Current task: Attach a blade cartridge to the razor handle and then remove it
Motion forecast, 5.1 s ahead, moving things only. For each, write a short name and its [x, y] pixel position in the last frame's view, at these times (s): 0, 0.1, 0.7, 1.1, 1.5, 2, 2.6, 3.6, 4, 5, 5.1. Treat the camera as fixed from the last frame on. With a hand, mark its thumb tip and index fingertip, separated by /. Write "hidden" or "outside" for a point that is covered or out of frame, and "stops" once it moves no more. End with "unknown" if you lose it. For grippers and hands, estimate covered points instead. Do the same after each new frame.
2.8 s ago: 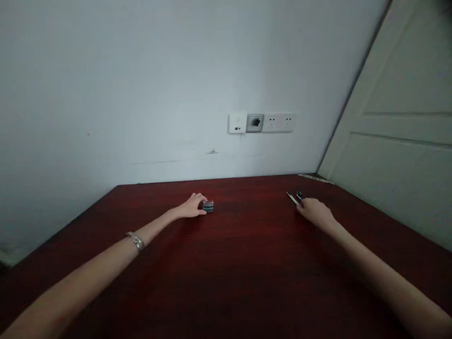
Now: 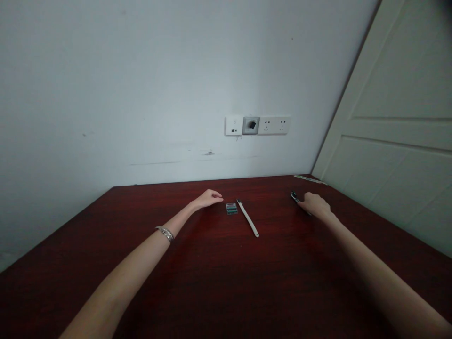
black and silver razor handle: [299, 201] [298, 201] [286, 201] [223, 209] [218, 214] stops
black and green blade cartridge: [294, 193] [294, 194] [282, 190] [221, 200] stops
left hand: [224, 200]/[224, 199] [220, 197]/[220, 197] [206, 187]/[206, 188] [202, 186]/[202, 187] [203, 187]/[204, 188] [203, 188]/[206, 190] [219, 208]/[212, 214] [222, 208]/[215, 213] [207, 193]/[203, 202] stops
right hand: [299, 202]/[304, 202] [300, 204]/[303, 203] [284, 201]/[286, 205] [228, 215]/[228, 216] [216, 217]/[220, 214] [213, 213]/[220, 216] [240, 206]/[244, 208] [241, 208]/[242, 211] [257, 195]/[257, 196] [257, 198]/[256, 194] [257, 198]/[256, 194]

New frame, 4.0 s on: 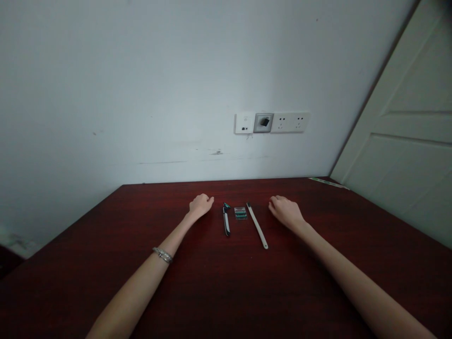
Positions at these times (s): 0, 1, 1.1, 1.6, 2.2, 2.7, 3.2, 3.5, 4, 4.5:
black and silver razor handle: [227, 221] [227, 221] [227, 221] [227, 221] [226, 220] [228, 202] [236, 193] [238, 195] [243, 190] [243, 191]
black and green blade cartridge: [227, 205] [227, 205] [227, 205] [227, 204] [227, 204] [231, 184] [243, 171] stops
left hand: [214, 198]/[210, 208] [212, 201]/[210, 207] [213, 199]/[210, 207] [230, 215]/[223, 219] [227, 217]/[223, 220] [231, 197]/[226, 205] [237, 191]/[231, 196] [239, 193]/[234, 198] [245, 204]/[235, 202] [245, 201]/[238, 208]
right hand: [270, 203]/[271, 204] [271, 206]/[269, 200] [271, 206]/[269, 200] [270, 206]/[269, 200] [270, 206]/[269, 201] [267, 198]/[263, 192] [243, 185]/[238, 184] [240, 188]/[238, 186] [244, 182]/[245, 182] [242, 184]/[245, 184]

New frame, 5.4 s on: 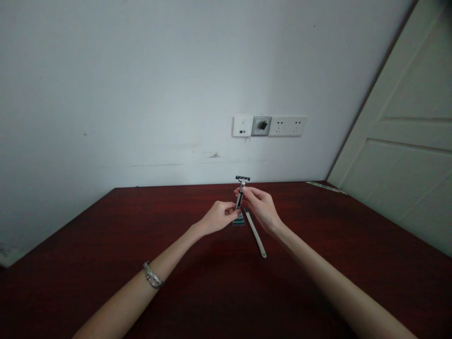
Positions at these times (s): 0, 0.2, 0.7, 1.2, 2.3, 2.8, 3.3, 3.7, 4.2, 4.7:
black and silver razor handle: [239, 199] [241, 199] [244, 203] [242, 214] stops
black and green blade cartridge: [243, 178] [244, 179] [246, 181] [236, 193] [234, 194] [236, 193] stops
left hand: [240, 211]/[237, 218] [242, 213]/[238, 220] [222, 181]/[232, 187] [227, 178]/[244, 184] [233, 182]/[249, 188] [236, 182]/[250, 185] [234, 181]/[245, 185] [231, 191]/[240, 187] stops
right hand: [243, 189]/[238, 190] [244, 190]/[239, 192] [246, 189]/[242, 193] [239, 197]/[231, 208] [236, 197]/[237, 211] stops

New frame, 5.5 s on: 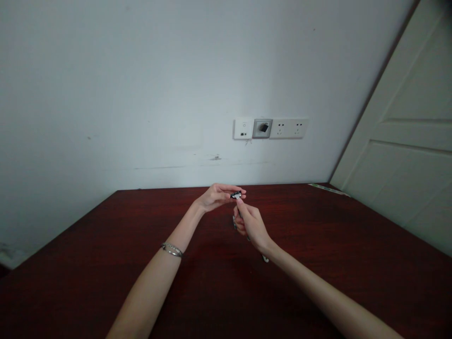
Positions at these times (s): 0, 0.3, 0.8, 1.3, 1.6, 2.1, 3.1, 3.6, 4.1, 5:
black and silver razor handle: [242, 216] [242, 216] [243, 215] [242, 216] [243, 215] [242, 215] [243, 212] [242, 214] [242, 212] [229, 196]
black and green blade cartridge: [236, 195] [237, 195] [237, 194] [234, 192] [229, 189] [224, 198] [221, 206] [221, 208] hidden hidden
left hand: [231, 198]/[241, 191] [234, 198]/[241, 190] [233, 199]/[243, 189] [230, 196]/[240, 188] [224, 190]/[235, 187] [226, 206]/[230, 197] [222, 214]/[225, 199] [215, 189]/[218, 192] [239, 222]/[245, 220] [232, 202]/[234, 201]
right hand: [238, 199]/[237, 215] [239, 199]/[238, 215] [240, 199]/[239, 216] [240, 200]/[238, 218] [241, 199]/[238, 216] [241, 204]/[240, 210] [242, 198]/[237, 203] [241, 200]/[233, 202] [243, 198]/[236, 201] [256, 215]/[261, 218]

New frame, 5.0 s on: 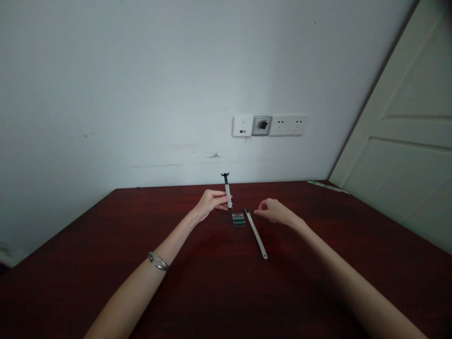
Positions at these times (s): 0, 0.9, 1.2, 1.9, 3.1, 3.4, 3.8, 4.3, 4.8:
long white brush: [256, 233] [260, 205] [247, 194] [246, 194] [252, 190] [250, 191] [253, 191] [250, 194] [251, 194]
left hand: [231, 198]/[233, 198] [229, 203]/[228, 203] [228, 204]/[230, 203] [227, 203]/[227, 203] [229, 203]/[230, 203] [229, 204]/[229, 206] stops
right hand: [255, 211]/[260, 215] [255, 203]/[258, 207] [250, 193]/[250, 201] [248, 193]/[250, 203] [253, 190]/[256, 200] stops

